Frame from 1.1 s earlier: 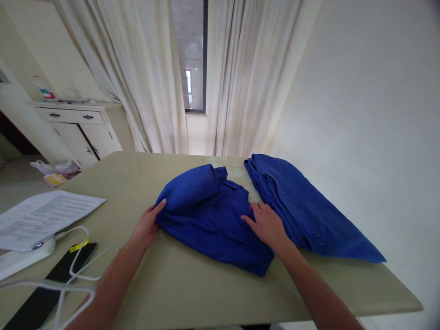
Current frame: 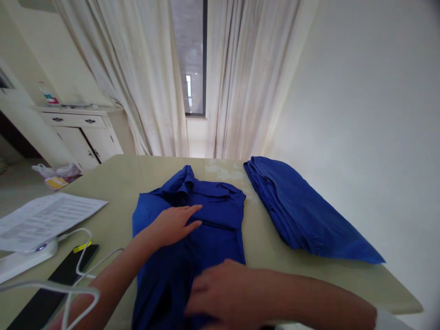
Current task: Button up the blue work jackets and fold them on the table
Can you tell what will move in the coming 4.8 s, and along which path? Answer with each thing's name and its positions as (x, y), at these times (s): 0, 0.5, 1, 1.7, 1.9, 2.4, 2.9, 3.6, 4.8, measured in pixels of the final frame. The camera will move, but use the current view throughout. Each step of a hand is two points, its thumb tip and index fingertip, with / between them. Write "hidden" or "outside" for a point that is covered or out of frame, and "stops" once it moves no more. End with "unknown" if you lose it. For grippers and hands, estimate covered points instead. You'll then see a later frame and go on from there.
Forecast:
blue work jacket with reflective stripes: (191, 243) (200, 236) (211, 239) (222, 250) (221, 255) (216, 253) (208, 245) (212, 249) (213, 249)
left hand: (195, 223)/(199, 206) (174, 208)/(172, 193) (172, 215)/(168, 215) (174, 198)/(170, 191) (181, 203)/(183, 194) (199, 207)/(194, 194) unknown
right hand: (195, 327)/(190, 316) (215, 201)/(216, 191) (224, 215)/(224, 211) unknown

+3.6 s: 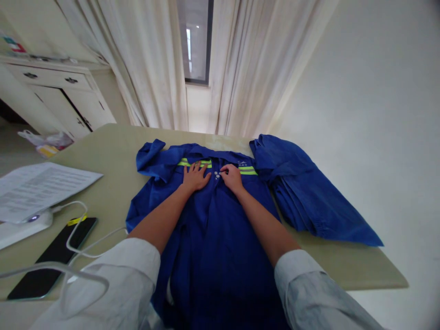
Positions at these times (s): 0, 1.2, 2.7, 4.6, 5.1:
blue work jacket with reflective stripes: (213, 225) (215, 225) (214, 239) (211, 224) (215, 207)
left hand: (210, 174)/(207, 165) (213, 177)/(218, 176) (219, 185)/(217, 182) unknown
right hand: (226, 173)/(221, 172) (216, 182)/(215, 181) (216, 236)/(217, 239) (247, 235)/(244, 216) (229, 161)/(233, 159)

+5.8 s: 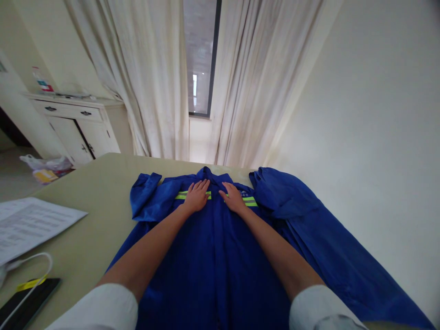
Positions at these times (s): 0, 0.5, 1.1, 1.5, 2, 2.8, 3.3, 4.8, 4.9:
blue work jacket with reflective stripes: (214, 247) (207, 275) (205, 295) (204, 285) (205, 274) (208, 300) (206, 319) (198, 246) (208, 247)
left hand: (207, 193)/(209, 184) (194, 298)/(205, 293) outside outside outside outside outside unknown
right hand: (219, 192)/(220, 187) outside/(220, 323) outside (224, 249)/(225, 248) (218, 199)/(217, 198) outside outside (218, 186)/(216, 175) (219, 184)/(221, 177)

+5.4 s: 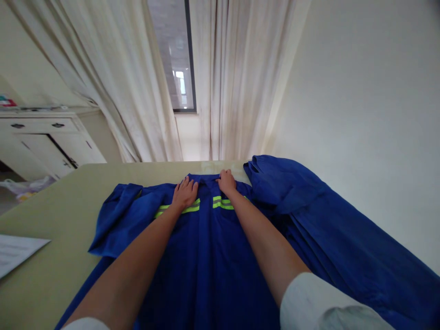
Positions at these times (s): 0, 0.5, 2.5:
blue work jacket with reflective stripes: (205, 252) (202, 263) (180, 269)
left hand: (196, 183)/(193, 178) (192, 200)/(197, 191) (118, 198)/(114, 198)
right hand: (217, 177)/(219, 173) (195, 200)/(203, 195) (233, 200)/(239, 192)

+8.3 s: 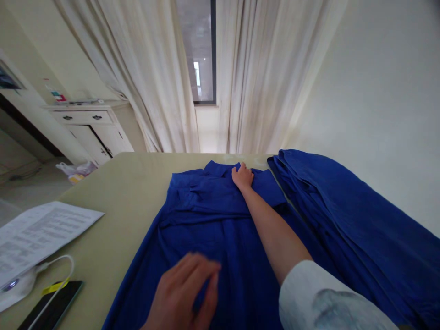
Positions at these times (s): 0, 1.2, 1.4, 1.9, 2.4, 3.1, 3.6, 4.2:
blue work jacket with reflective stripes: (217, 243) (227, 245) (226, 248) (226, 296) outside (234, 244) (224, 203) (221, 203)
left hand: (220, 246)/(230, 235) (210, 180)/(213, 174) (220, 186)/(217, 177) outside outside (144, 241)/(139, 212) unknown
right hand: (235, 168)/(242, 164) (236, 179)/(231, 173) (223, 187)/(226, 176) outside/(270, 308) outside (323, 203)/(327, 200) (259, 162)/(259, 155) (268, 193)/(282, 191)

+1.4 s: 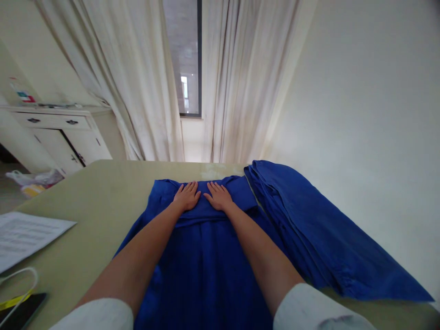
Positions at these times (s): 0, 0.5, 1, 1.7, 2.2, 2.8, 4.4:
blue work jacket with reflective stripes: (205, 249) (199, 282) (199, 323) (207, 234) (204, 206) (200, 206) (299, 216)
left hand: (200, 192)/(199, 183) outside/(203, 325) outside (125, 237)/(123, 211) unknown
right hand: (204, 192)/(207, 183) outside/(233, 285) outside (274, 199)/(278, 197) (234, 170)/(235, 163) (242, 197)/(254, 194) (292, 187)/(296, 179)

